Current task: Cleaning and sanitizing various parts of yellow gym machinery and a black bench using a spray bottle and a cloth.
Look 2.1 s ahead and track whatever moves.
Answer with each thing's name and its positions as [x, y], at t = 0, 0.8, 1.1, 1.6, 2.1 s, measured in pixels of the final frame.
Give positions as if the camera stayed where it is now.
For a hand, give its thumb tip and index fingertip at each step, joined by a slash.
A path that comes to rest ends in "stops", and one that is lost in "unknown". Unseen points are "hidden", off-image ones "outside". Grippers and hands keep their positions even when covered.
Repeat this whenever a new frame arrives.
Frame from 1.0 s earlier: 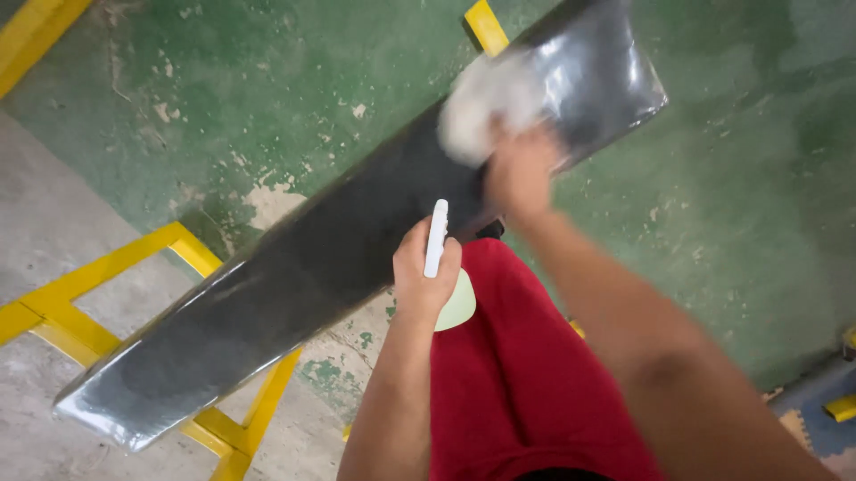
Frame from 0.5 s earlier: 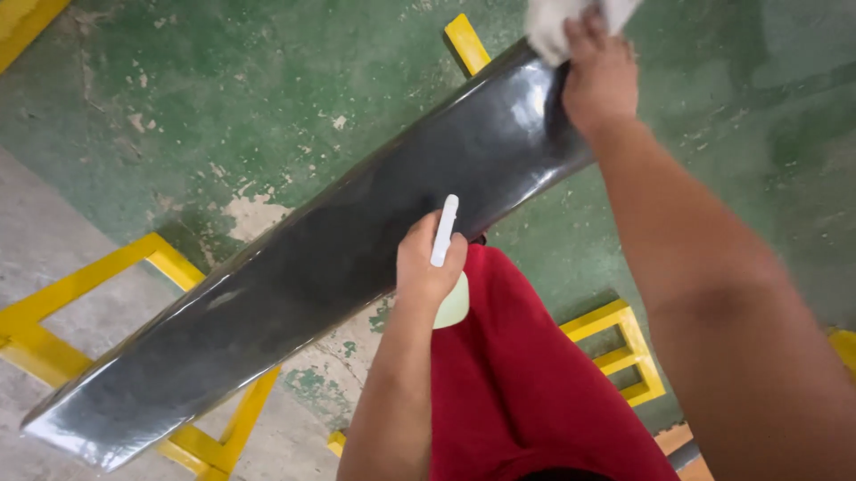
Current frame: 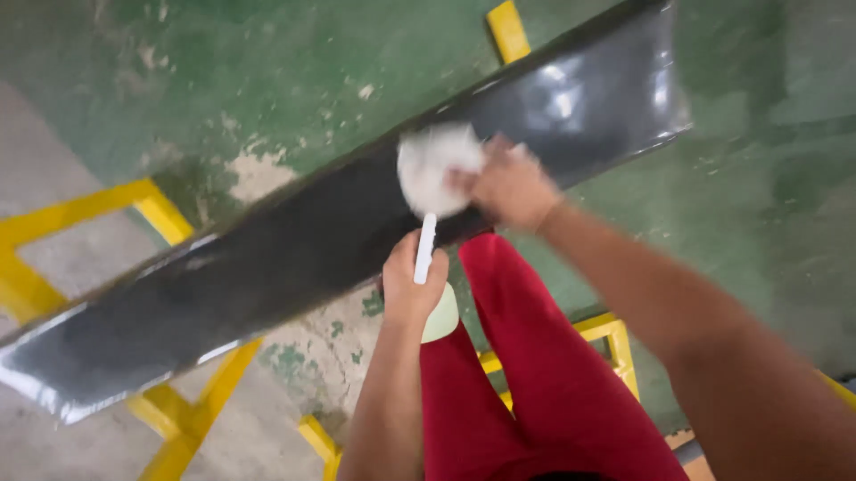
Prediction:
white cleaning cloth: [439, 168] [293, 291] [505, 212] [242, 326] [327, 328]
pale green spray bottle with white trigger: [433, 287] [284, 393] [317, 383] [214, 457] [291, 415]
left hand: [437, 250]/[429, 229] [283, 363]/[273, 343] [316, 356]/[307, 336] [206, 420]/[197, 406] [296, 390]/[285, 365]
right hand: [487, 182]/[455, 162] [332, 311]/[312, 292] [456, 242]/[478, 218] [249, 324]/[241, 314] [340, 361]/[338, 356]

